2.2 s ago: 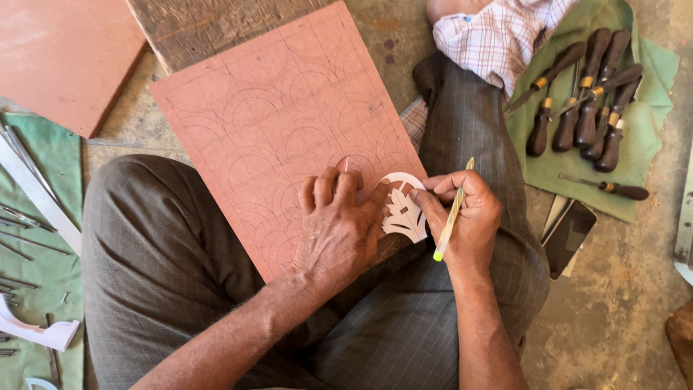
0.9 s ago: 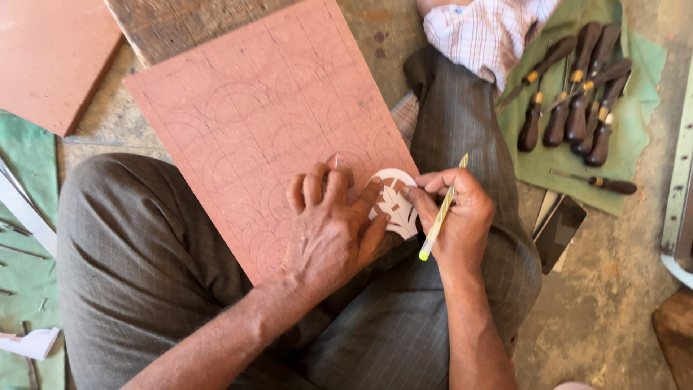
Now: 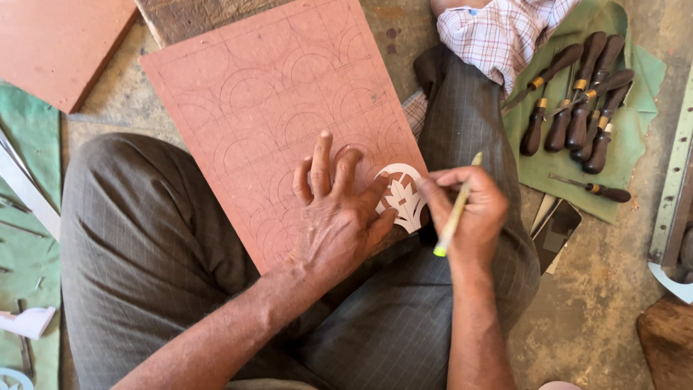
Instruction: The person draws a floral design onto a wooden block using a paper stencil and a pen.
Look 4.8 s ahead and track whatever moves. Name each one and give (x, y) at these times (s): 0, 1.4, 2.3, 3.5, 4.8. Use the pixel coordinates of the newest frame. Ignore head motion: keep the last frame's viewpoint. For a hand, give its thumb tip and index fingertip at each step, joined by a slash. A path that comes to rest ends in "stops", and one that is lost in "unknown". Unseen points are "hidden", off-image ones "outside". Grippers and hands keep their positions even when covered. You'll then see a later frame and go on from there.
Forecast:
yellow ballpoint pen: (458, 206) (460, 190) (463, 191) (468, 198) (464, 208)
right hand: (426, 176)/(440, 179) (417, 192)/(409, 183) (418, 188)/(410, 179) (422, 190)/(413, 181) (417, 201)/(410, 191)

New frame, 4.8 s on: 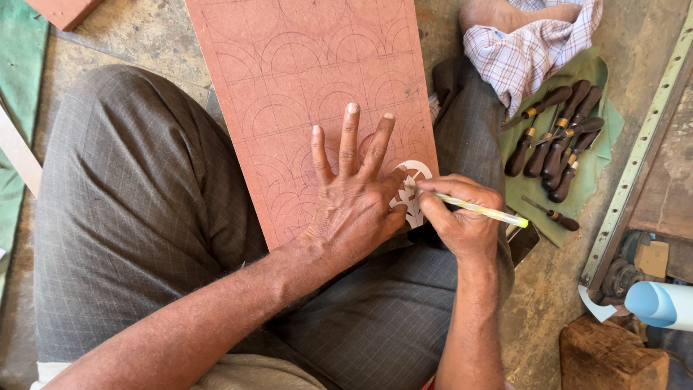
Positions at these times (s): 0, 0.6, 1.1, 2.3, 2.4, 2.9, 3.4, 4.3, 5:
right hand: (427, 193)/(422, 182) (427, 193)/(422, 183) (427, 196)/(421, 185) (422, 196)/(415, 186) (420, 196)/(416, 187) (420, 197)/(415, 186) (420, 199)/(415, 190) (419, 204)/(414, 195) (439, 190)/(438, 182)

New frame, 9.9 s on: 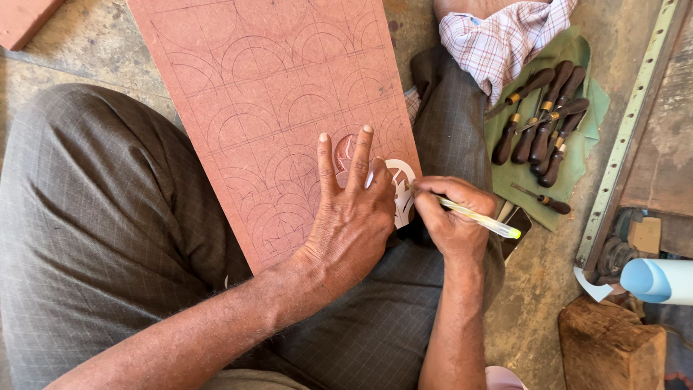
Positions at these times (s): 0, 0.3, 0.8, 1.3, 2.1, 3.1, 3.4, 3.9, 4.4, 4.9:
white floral paper stencil: (398, 193) (398, 192) (398, 192) (398, 191) (385, 186) (70, 305) (65, 309) (49, 312) stops
yellow ballpoint pen: (467, 211) (465, 214) (466, 215) (467, 219) (492, 214) (443, 196) (437, 198) (430, 196) stops
left hand: (380, 214)/(379, 177) (383, 213)/(377, 181) (381, 215)/(376, 182) (378, 215)/(378, 183) (381, 222)/(387, 205) (39, 271)/(61, 260) (32, 275)/(51, 265) (23, 277)/(38, 268) (19, 277)/(37, 265) (16, 280)/(31, 270)
right hand: (422, 187)/(418, 181) (423, 190)/(418, 183) (424, 194)/(418, 187) (427, 197)/(422, 188) (454, 182)/(457, 173) (412, 180)/(402, 168) (407, 183)/(398, 170) (396, 181)/(394, 169) stops

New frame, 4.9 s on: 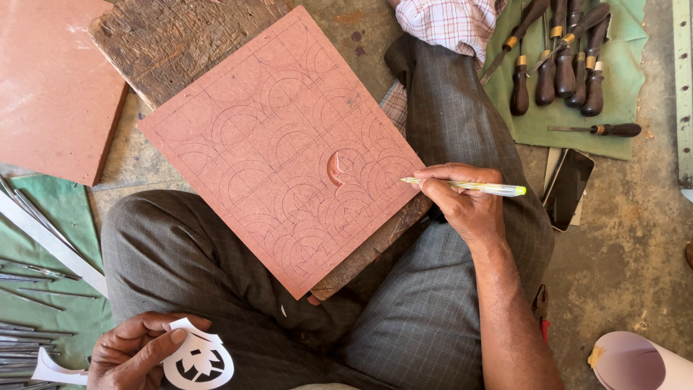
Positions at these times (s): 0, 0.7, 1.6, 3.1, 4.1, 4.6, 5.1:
white floral paper stencil: (197, 356) (198, 359) (197, 359) (212, 348) stops
yellow ballpoint pen: (463, 185) (462, 184) (464, 182) (468, 172) (473, 170) (476, 180) (438, 226)
left hand: (175, 336)/(181, 327) (175, 339)/(180, 331) (173, 338)/(178, 329) (189, 324)/(199, 320) (191, 322)/(203, 317) (195, 326)/(206, 319) (198, 326)/(210, 320)
right hand: (426, 180)/(420, 173) (425, 181)/(418, 175) (428, 180)/(420, 174) (428, 185)/(422, 176) (432, 182)/(426, 176) (430, 185)/(421, 183) (403, 219)/(394, 212)

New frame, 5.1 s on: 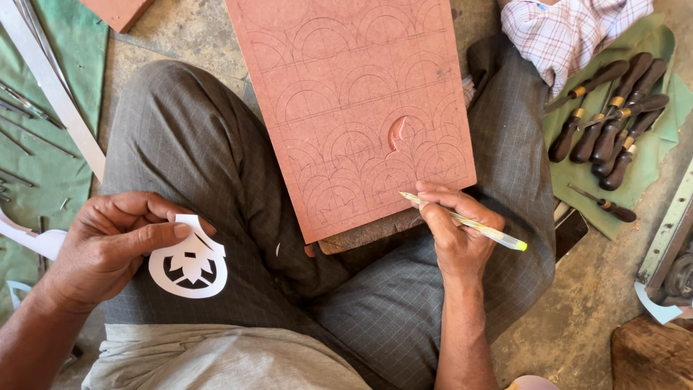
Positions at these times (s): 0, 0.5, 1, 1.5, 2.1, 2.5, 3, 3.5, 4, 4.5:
yellow ballpoint pen: (463, 220) (461, 215) (461, 215) (462, 216) (463, 215) (472, 214) (457, 185) (456, 183) (458, 182) (444, 205)
right hand: (431, 201)/(425, 192) (429, 199)/(425, 187) (428, 199)/(425, 187) (428, 200)/(425, 189) (429, 202)/(425, 190) (434, 205)/(428, 194) (412, 189)/(403, 185) (410, 186)/(400, 184) (410, 187)/(403, 186) (394, 207)/(385, 202)

